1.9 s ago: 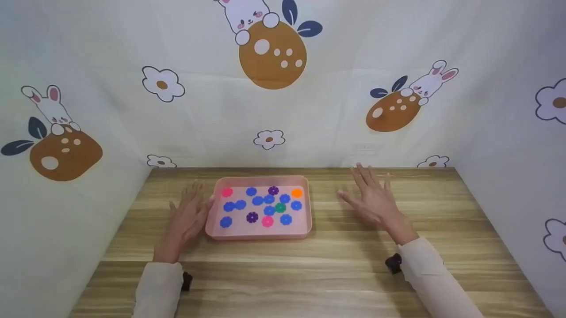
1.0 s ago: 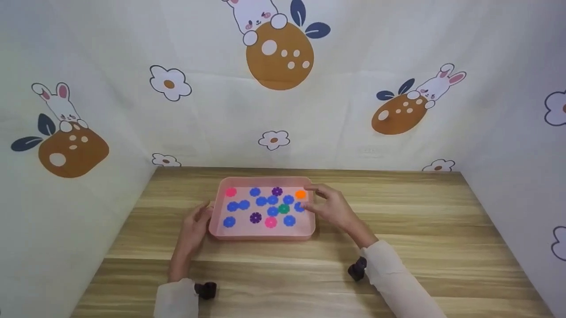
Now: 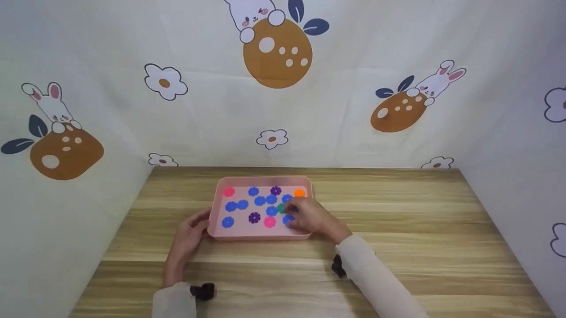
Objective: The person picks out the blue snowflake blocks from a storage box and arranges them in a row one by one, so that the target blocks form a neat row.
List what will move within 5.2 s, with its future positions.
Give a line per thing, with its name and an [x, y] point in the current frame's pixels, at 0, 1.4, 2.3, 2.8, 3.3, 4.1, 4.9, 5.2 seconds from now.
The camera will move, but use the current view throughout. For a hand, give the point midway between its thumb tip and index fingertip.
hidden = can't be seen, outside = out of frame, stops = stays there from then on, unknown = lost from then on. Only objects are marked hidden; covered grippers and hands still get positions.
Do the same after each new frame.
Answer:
blue snowflake block: [287, 219] [289, 204] [328, 188] [330, 195] stops
right hand: [282, 220] [285, 208] [322, 190] [326, 197] [315, 189] [293, 203] stops

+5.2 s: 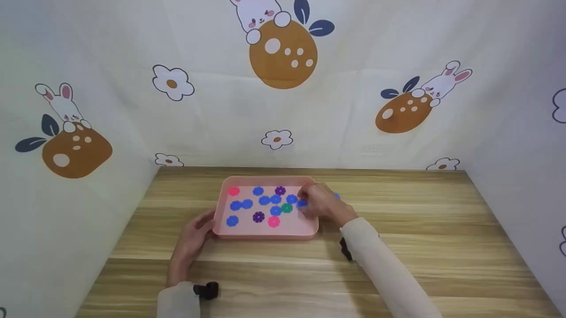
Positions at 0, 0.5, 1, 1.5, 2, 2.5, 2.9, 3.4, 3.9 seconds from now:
blue snowflake block: [302, 203] [315, 185] [343, 189] [346, 195] stops
right hand: [295, 206] [309, 188] [337, 191] [341, 198] [330, 183] [296, 186] [287, 194] [287, 198] [288, 203]

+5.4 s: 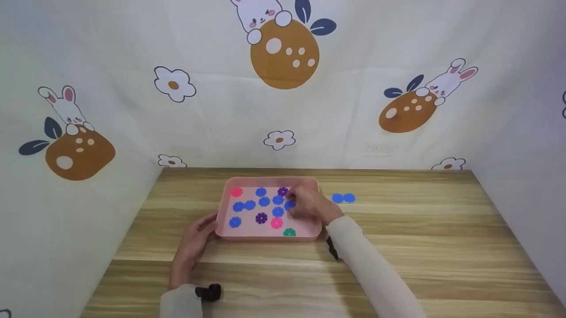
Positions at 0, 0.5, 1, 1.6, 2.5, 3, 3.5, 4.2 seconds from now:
blue snowflake block: [290, 206] [309, 188] [344, 185] [362, 196] stops
right hand: [283, 208] [304, 192] [339, 188] [357, 198] [301, 190] [276, 203] [273, 209] [271, 214]

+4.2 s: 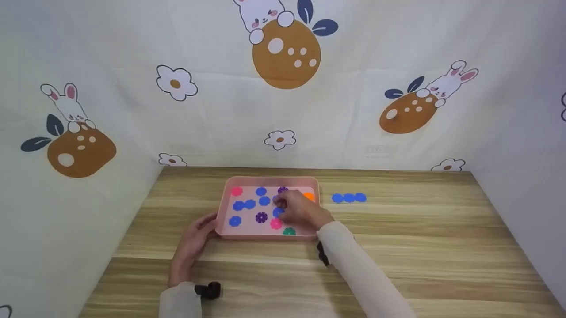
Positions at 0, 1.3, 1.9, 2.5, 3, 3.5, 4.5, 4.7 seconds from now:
blue snowflake block: [278, 212] [341, 184] [370, 191] [372, 196] hidden hidden [373, 198] [373, 198]
right hand: [271, 213] [336, 185] [366, 193] [367, 197] [362, 192] [318, 185] [277, 196] [275, 198]

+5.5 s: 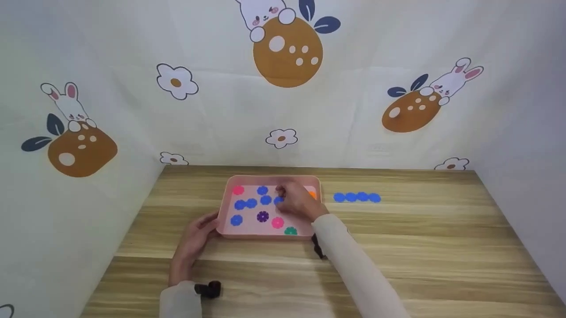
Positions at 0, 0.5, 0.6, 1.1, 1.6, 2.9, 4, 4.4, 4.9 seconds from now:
blue snowflake block: [279, 201] [285, 194] [289, 193] [309, 193] [346, 198] [388, 198] stops
right hand: [271, 200] [278, 196] [282, 195] [302, 194] [333, 197] [383, 198] [316, 165] [285, 171] [267, 183]

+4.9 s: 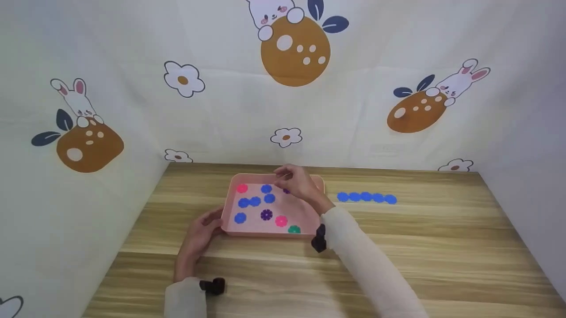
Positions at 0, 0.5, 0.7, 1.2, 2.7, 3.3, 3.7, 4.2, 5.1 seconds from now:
blue snowflake block: [270, 199] [270, 199] [269, 199] [269, 198] [274, 188] [303, 182] [333, 177] [378, 179] [404, 200]
right hand: [271, 181] [265, 192] [266, 194] [263, 197] [267, 189] [299, 184] [330, 179] [374, 181] [400, 202]

